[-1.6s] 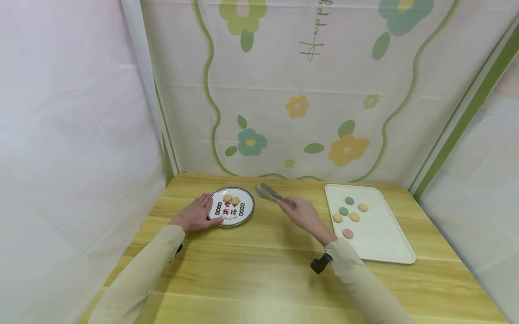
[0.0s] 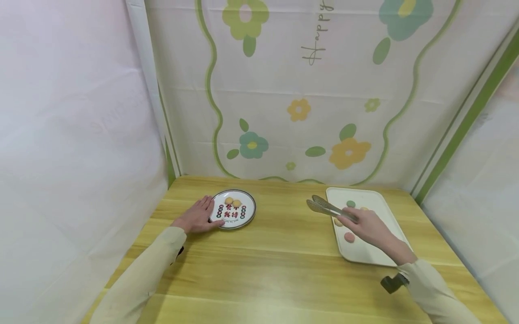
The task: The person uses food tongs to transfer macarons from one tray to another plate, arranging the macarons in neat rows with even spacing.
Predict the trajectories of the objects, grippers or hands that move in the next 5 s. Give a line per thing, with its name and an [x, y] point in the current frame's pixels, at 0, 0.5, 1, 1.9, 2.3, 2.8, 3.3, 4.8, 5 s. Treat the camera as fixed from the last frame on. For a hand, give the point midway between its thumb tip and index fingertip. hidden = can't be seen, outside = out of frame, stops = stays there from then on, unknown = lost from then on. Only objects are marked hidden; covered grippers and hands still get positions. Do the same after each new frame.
metal food tongs: [332, 210] [346, 218] [361, 226] [369, 238] [369, 238] [368, 238] [369, 236] [340, 224] [333, 223]
pink macaron: [349, 237] [349, 237] [349, 237] [349, 237] [349, 237] [350, 233] [350, 232] [325, 218] [319, 219]
right hand: [341, 219] [357, 227] [372, 233] [380, 247] [382, 250] [383, 250] [382, 249] [356, 235] [348, 234]

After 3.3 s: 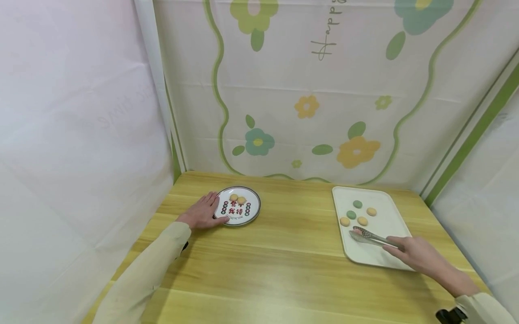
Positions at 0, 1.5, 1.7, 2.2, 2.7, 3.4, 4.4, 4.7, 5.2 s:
metal food tongs: [376, 238] [347, 225] [339, 224] [320, 217] [303, 211] [285, 206] [260, 203] [256, 202] [252, 203]
pink macaron: [357, 233] [332, 219] [325, 219] [307, 213] [292, 209] [272, 205] [250, 202] [245, 201] [241, 202]
right hand: [390, 252] [363, 236] [355, 236] [338, 228] [321, 221] [297, 215] [272, 211] [265, 210] [262, 210]

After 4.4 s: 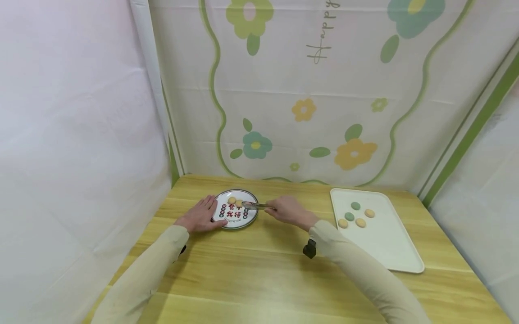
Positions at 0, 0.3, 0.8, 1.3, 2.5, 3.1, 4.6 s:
metal food tongs: [258, 206] [253, 205] [249, 206] [245, 206] [244, 202] [253, 199] [302, 205]
pink macaron: [247, 205] [243, 204] [239, 205] [233, 206] stops
right hand: [270, 214] [262, 212] [259, 213] [252, 212] [250, 209] [263, 208] [313, 213]

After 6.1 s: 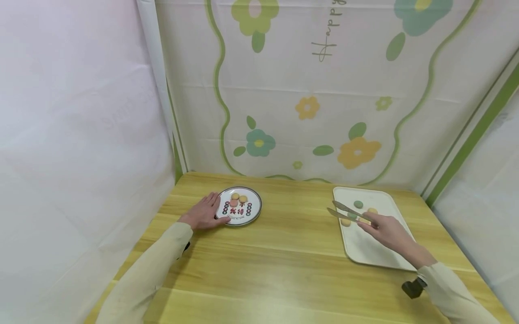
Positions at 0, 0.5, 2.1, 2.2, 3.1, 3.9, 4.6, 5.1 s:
metal food tongs: [349, 213] [358, 220] [365, 225] [365, 225] [359, 218] [329, 209] [302, 205] [284, 205]
yellow macaron: [345, 221] [345, 221] [346, 219] [346, 219] [345, 211] [317, 205] [290, 200] [273, 201]
right hand: [364, 227] [371, 232] [375, 234] [376, 235] [374, 231] [343, 220] [313, 214] [297, 214]

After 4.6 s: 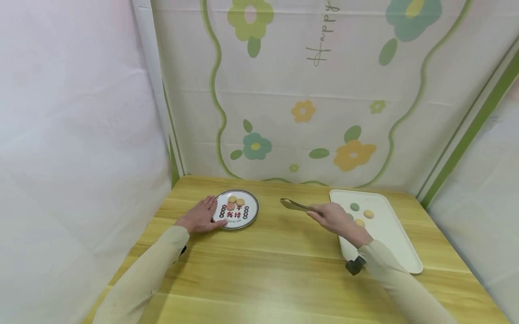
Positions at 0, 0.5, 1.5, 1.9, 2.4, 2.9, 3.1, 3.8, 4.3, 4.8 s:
metal food tongs: [298, 207] [281, 207] [259, 207] [254, 206] [249, 206] [250, 206] [250, 206] [246, 202] [251, 200] [262, 201]
yellow macaron: [286, 202] [269, 204] [248, 204] [242, 204] [238, 204] stops
right hand: [309, 216] [293, 217] [270, 215] [263, 214] [258, 214] [258, 213] [258, 213] [255, 210] [259, 209] [271, 209]

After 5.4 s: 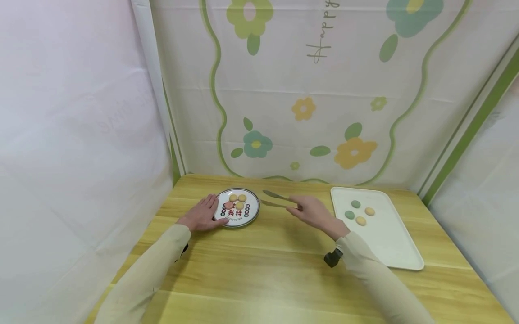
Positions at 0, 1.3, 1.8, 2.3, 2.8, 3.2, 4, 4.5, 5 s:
metal food tongs: [281, 201] [338, 206] [358, 208] [367, 212] [373, 218] [376, 220] stops
right hand: [288, 210] [349, 216] [369, 217] [379, 225] [384, 229] [386, 231] stops

